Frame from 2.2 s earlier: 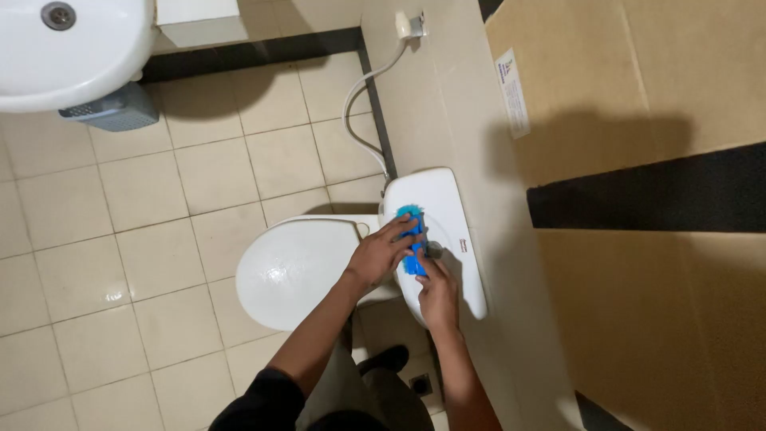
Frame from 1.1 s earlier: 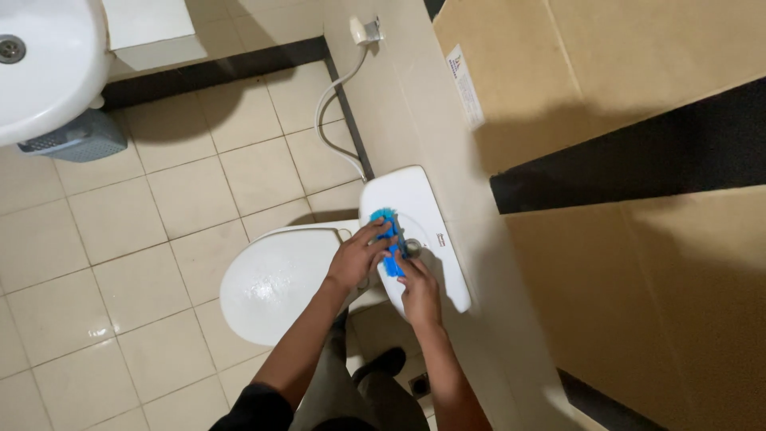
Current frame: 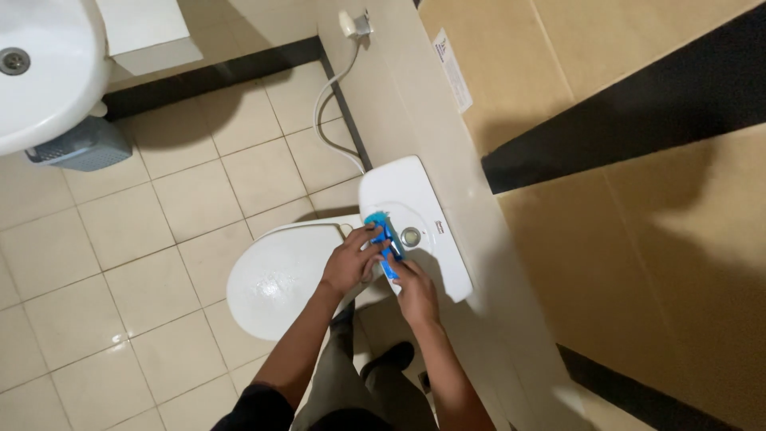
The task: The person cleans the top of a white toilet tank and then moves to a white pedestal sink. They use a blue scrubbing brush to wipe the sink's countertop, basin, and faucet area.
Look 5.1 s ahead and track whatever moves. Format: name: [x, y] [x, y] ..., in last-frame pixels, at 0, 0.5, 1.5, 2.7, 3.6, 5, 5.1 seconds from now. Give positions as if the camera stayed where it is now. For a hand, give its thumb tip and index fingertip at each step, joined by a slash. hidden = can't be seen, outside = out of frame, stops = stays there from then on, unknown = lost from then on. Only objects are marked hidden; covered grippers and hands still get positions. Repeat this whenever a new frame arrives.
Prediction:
blue scrubbing brush: [384, 245] [432, 297] [441, 288] [434, 291] [413, 262] [421, 285] [421, 288]
left hand: [374, 258]/[387, 241] [423, 308]/[439, 298] [437, 296]/[446, 287] [415, 302]/[437, 293] [411, 274]/[419, 258] [420, 299]/[428, 283] [419, 298]/[429, 285]
right hand: [404, 285]/[388, 255] [444, 338]/[436, 311] [449, 330]/[443, 300] [437, 332]/[433, 305] [429, 307]/[419, 274] [435, 326]/[428, 297] [434, 327]/[428, 297]

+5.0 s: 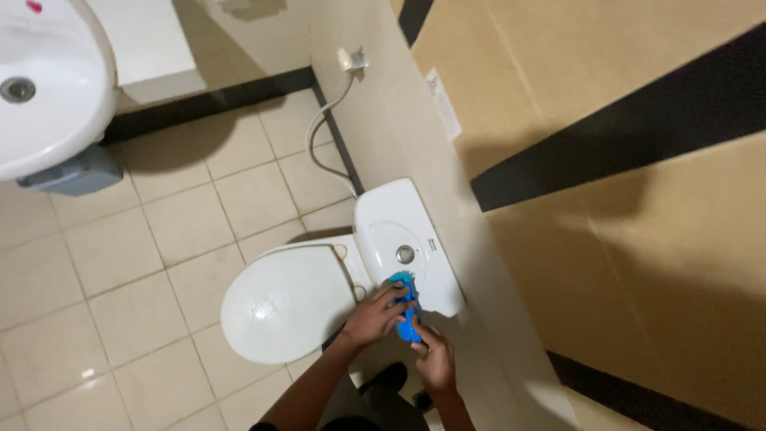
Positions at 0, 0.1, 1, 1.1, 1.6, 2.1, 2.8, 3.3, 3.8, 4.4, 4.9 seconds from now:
blue scrubbing brush: [405, 306] [405, 309] outside outside outside outside outside outside outside outside outside
left hand: [404, 320]/[411, 304] [402, 319]/[411, 306] outside/[413, 429] outside outside outside outside outside outside outside outside
right hand: [419, 348]/[411, 318] [417, 349]/[411, 318] outside outside outside outside outside outside outside outside outside

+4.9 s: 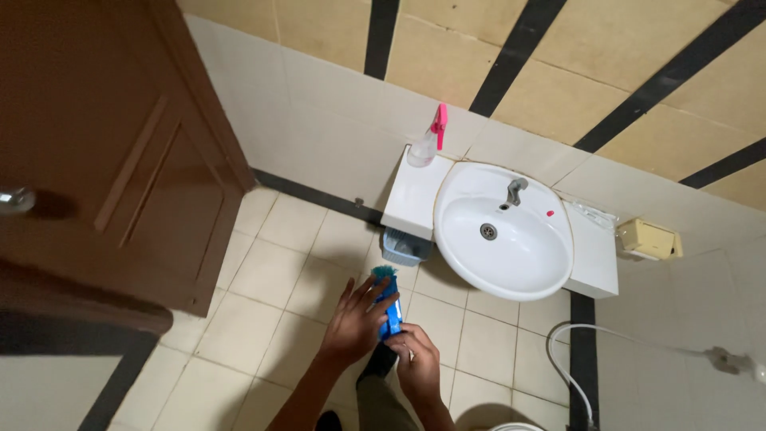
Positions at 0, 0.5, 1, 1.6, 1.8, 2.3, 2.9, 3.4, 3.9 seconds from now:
blue scrubbing brush: [387, 303] [431, 265] [441, 245] [450, 219] [448, 219] [454, 219] [451, 220] [444, 206] [440, 203]
left hand: [385, 317]/[393, 294] [431, 286]/[437, 260] [440, 268]/[446, 239] [429, 234]/[458, 219] [422, 229]/[456, 220] [436, 224]/[462, 219] [437, 226]/[456, 226] [432, 212]/[451, 209] [428, 208]/[447, 204]
right hand: [398, 345]/[390, 341] [438, 303]/[435, 295] [443, 278]/[442, 267] [431, 237]/[444, 224] [426, 233]/[442, 222] [416, 235]/[442, 226] [418, 232]/[440, 223] [414, 221]/[437, 208] [411, 219]/[431, 208]

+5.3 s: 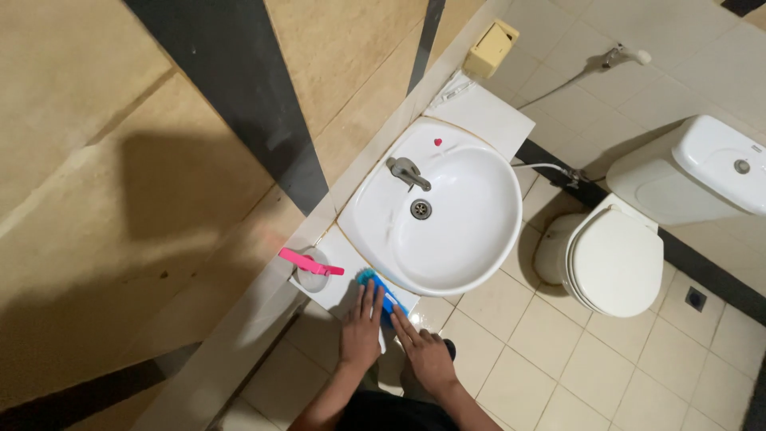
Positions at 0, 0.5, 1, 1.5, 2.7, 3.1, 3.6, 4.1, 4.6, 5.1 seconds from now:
blue scrubbing brush: [381, 297] [365, 260] [389, 308] [390, 278] [401, 309] [391, 302] [373, 311] [349, 296] [361, 327] [373, 307]
left hand: [374, 328]/[377, 285] [370, 280]/[356, 243] [387, 336]/[380, 298] [381, 306]/[383, 263] [392, 343]/[396, 297] [384, 329]/[385, 288] [364, 339]/[368, 297] [342, 324]/[342, 282] [353, 357]/[356, 313] [364, 334]/[370, 291]
right hand: [412, 351]/[397, 312] [390, 312]/[376, 271] [414, 379]/[402, 330] [413, 336]/[401, 294] [431, 374]/[414, 330] [415, 364]/[402, 323] [387, 383]/[381, 336] [354, 380]/[359, 317] [386, 384]/[373, 349] [395, 360]/[384, 325]

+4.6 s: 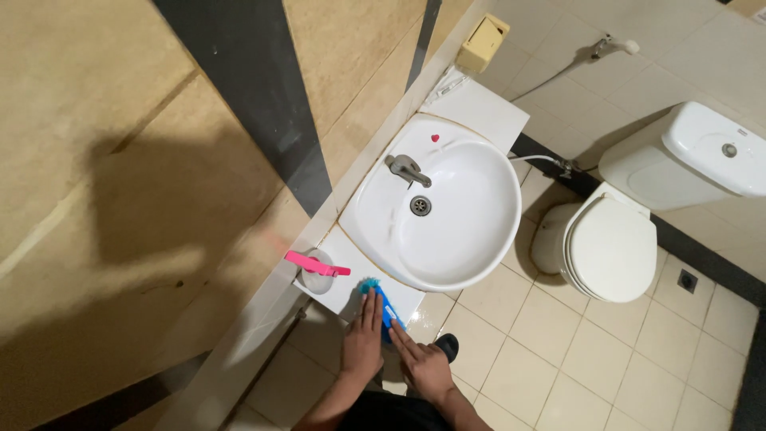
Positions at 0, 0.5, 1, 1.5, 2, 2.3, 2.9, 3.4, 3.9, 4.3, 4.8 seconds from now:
blue scrubbing brush: [381, 308] [391, 288] [395, 308] [399, 349] [424, 393] [426, 380] [422, 364] [422, 345] [418, 361] [435, 368] [457, 359]
left hand: [374, 338]/[375, 294] [383, 316]/[387, 271] [388, 334]/[392, 293] [408, 374]/[386, 339] [447, 412]/[409, 391] [445, 395]/[409, 379] [444, 372]/[403, 366] [440, 344]/[405, 348] [430, 360]/[402, 359] [441, 370]/[423, 354] [457, 364]/[447, 347]
right hand: [408, 363]/[393, 328] [415, 339]/[403, 304] [423, 365]/[410, 327] [450, 385]/[419, 364] [485, 397]/[442, 394] [492, 401]/[448, 380] [478, 350]/[437, 354] [472, 331]/[438, 338] [468, 344]/[432, 350] [480, 363]/[449, 362] [493, 368]/[473, 356]

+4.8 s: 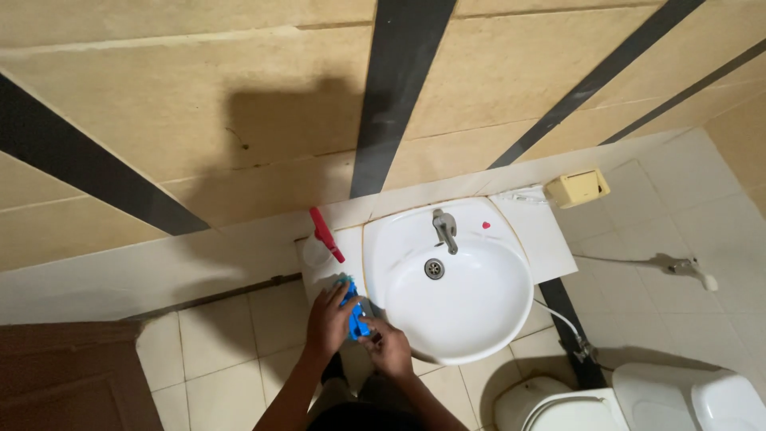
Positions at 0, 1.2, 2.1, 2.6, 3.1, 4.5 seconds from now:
blue scrubbing brush: [352, 306] [405, 262] [387, 250] stops
left hand: [348, 310]/[358, 294] [402, 279]/[405, 248] [383, 269]/[389, 239] [384, 263]/[383, 233] [388, 264]/[382, 236] [387, 266]/[378, 239]
right hand: [360, 339]/[361, 318] [417, 290]/[411, 269] [399, 279]/[392, 262] stops

